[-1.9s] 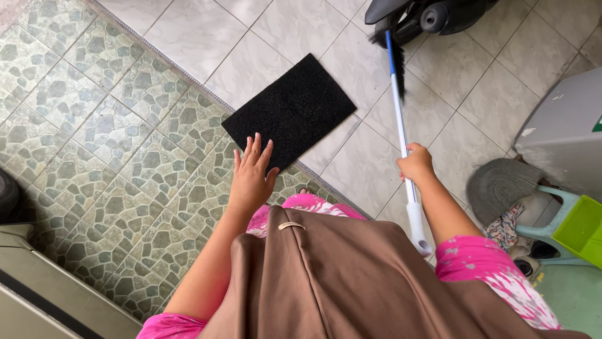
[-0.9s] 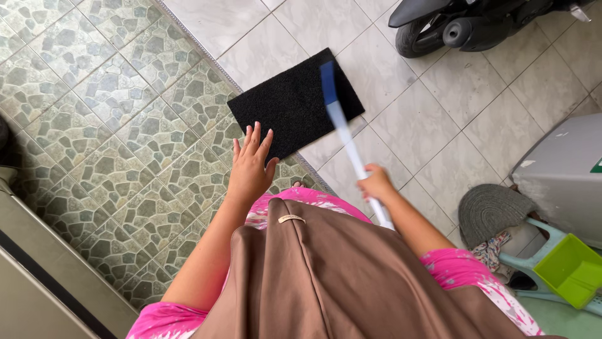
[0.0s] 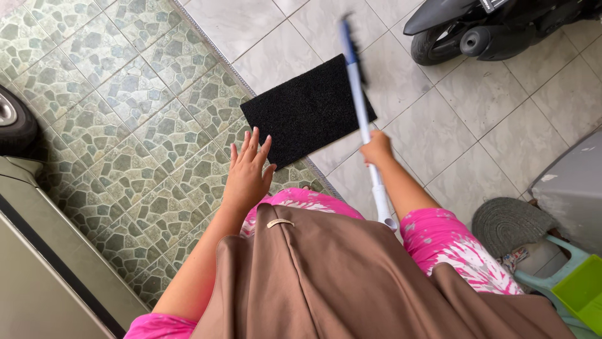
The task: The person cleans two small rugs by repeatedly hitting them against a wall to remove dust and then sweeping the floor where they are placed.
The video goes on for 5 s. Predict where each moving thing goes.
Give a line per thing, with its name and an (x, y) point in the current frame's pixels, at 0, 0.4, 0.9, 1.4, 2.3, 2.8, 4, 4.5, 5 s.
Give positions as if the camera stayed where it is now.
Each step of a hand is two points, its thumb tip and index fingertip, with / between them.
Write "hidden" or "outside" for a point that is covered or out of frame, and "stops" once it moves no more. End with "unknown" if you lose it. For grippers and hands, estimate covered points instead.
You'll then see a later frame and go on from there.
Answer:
blue broom with white handle: (362, 118) (299, 171) (356, 158) (322, 173) (295, 180) (287, 168) (297, 155) (337, 157) (338, 159)
left hand: (274, 167)/(269, 137) (278, 151)/(276, 119) (278, 160)/(280, 130) (235, 171)/(237, 141) (192, 194)/(191, 165) (219, 168)/(217, 139) (246, 128)/(250, 114) (257, 131)/(264, 119) (251, 129)/(260, 119)
right hand: (362, 149)/(364, 142) (322, 198)/(319, 187) (357, 204)/(363, 192) (330, 215)/(337, 202) (302, 213)/(312, 200) (296, 202)/(304, 188) (320, 182)/(320, 173) (337, 191)/(344, 181) (337, 194)/(346, 185)

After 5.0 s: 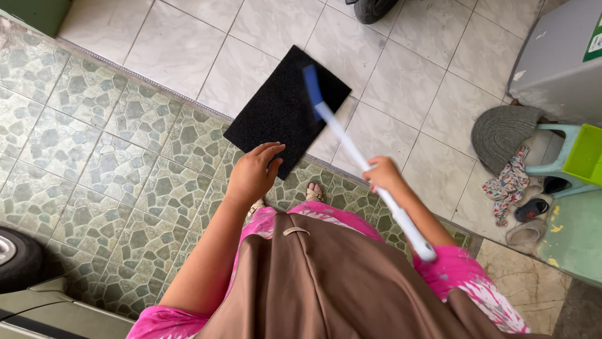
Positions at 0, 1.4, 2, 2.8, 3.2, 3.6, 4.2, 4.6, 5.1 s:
blue broom with white handle: (350, 147) (292, 173) (367, 107) (385, 137) (300, 208) (353, 138) (307, 181) (296, 176) (351, 124)
left hand: (279, 159)/(282, 147) (263, 165)/(264, 151) (252, 182)/(253, 167) (278, 180)/(282, 167) (281, 176)/(285, 164) (271, 182)/(273, 167) (269, 178)/(271, 164) (274, 176)/(276, 161) (262, 173)/(262, 159)
right hand: (364, 178)/(366, 166) (319, 184)/(313, 174) (365, 143)/(369, 135) (382, 175)/(387, 164) (340, 224)/(334, 213) (367, 169)/(368, 157) (337, 204)/(333, 191) (333, 201)/(330, 193) (370, 147)/(369, 134)

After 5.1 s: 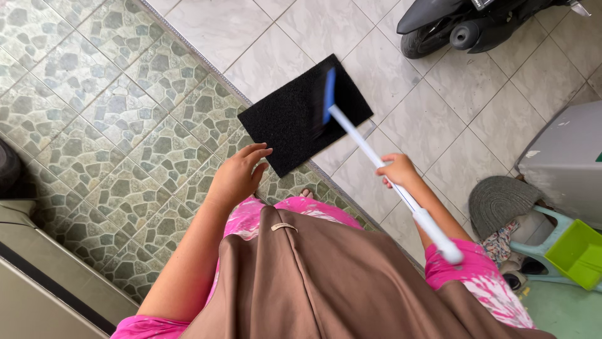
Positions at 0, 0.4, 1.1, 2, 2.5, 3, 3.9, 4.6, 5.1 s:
blue broom with white handle: (364, 146) (315, 173) (373, 132) (379, 143) (303, 181) (348, 161) (354, 150) (387, 113) (294, 197)
left hand: (267, 166)/(271, 152) (272, 163)/(277, 150) (263, 168)/(268, 156) (267, 169)/(273, 158) (279, 164)/(286, 152) (265, 175)/(270, 164) (257, 177)/(262, 165) (251, 181)/(254, 169) (263, 158)/(268, 145)
right hand: (376, 173)/(378, 161) (335, 202)/(333, 188) (369, 175)/(375, 161) (375, 184)/(380, 173) (323, 206)/(323, 190) (350, 194)/(355, 184) (357, 180)/(361, 170) (377, 140)/(380, 137) (323, 218)/(319, 205)

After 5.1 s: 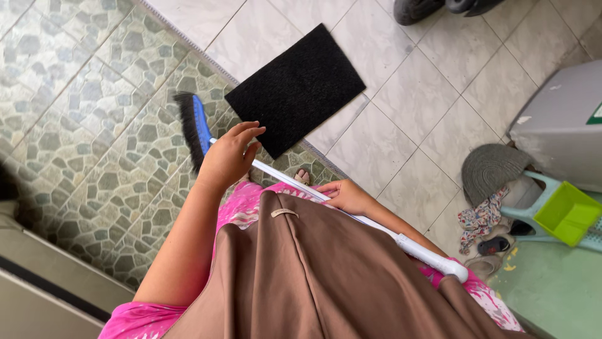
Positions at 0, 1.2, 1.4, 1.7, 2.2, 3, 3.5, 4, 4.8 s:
blue broom with white handle: (292, 182) (369, 158) (399, 159) (395, 175) (403, 187) (359, 162) (385, 129) (335, 73) outside
left hand: (259, 145)/(263, 130) (273, 142)/(281, 132) (267, 144)/(276, 134) (259, 138)/(267, 130) (271, 125)/(274, 117) (298, 137)/(290, 126) (305, 100)/(306, 85) (234, 86)/(220, 52) outside
right hand: (323, 201)/(317, 188) (364, 185)/(372, 177) (383, 188)/(394, 181) (380, 198)/(388, 192) (393, 177)/(392, 172) (335, 139)/(339, 131) (376, 94)/(385, 91) (284, 48)/(289, 41) outside

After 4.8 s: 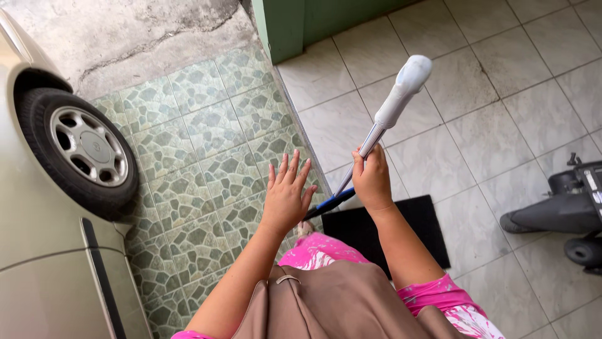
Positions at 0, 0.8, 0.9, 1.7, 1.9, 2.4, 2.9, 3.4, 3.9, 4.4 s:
blue broom with white handle: (362, 155) (350, 69) (348, 63) (332, 41) (332, 40) (323, 40) stops
left hand: (315, 188)/(309, 160) (259, 28)/(254, 1) (259, 10)/outside outside outside outside (234, 78)/(252, 64) (256, 176)/(279, 168) (285, 242)/(308, 234) (345, 266)/(362, 257)
right hand: (355, 152)/(361, 148) (311, 11)/(319, 9) outside outside outside (292, 10)/outside (264, 109)/(292, 117) (256, 224)/(278, 246) (280, 300)/(304, 325) (324, 295)/(344, 310)

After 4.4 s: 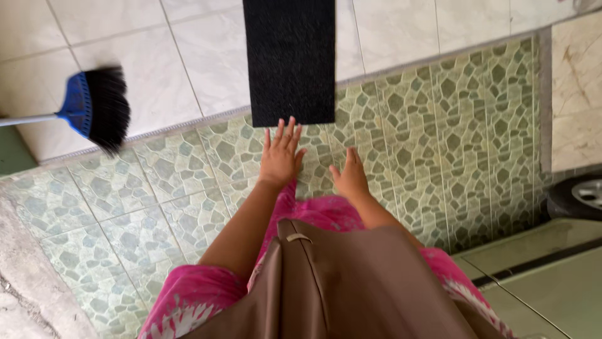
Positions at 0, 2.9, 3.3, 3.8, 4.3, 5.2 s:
black rectangular mat: (291, 57) (292, 113) (284, 66) (242, 156) (185, 233) outside
left hand: (303, 149)/(297, 125) (327, 110)/(309, 92) (313, 117)/(301, 104) (271, 194)/(252, 176) (186, 281)/(167, 272) outside
right hand: (331, 169)/(350, 148) (322, 90)/(325, 85) (306, 83)/(306, 71) (271, 130)/(264, 115) (193, 194)/(189, 183) outside

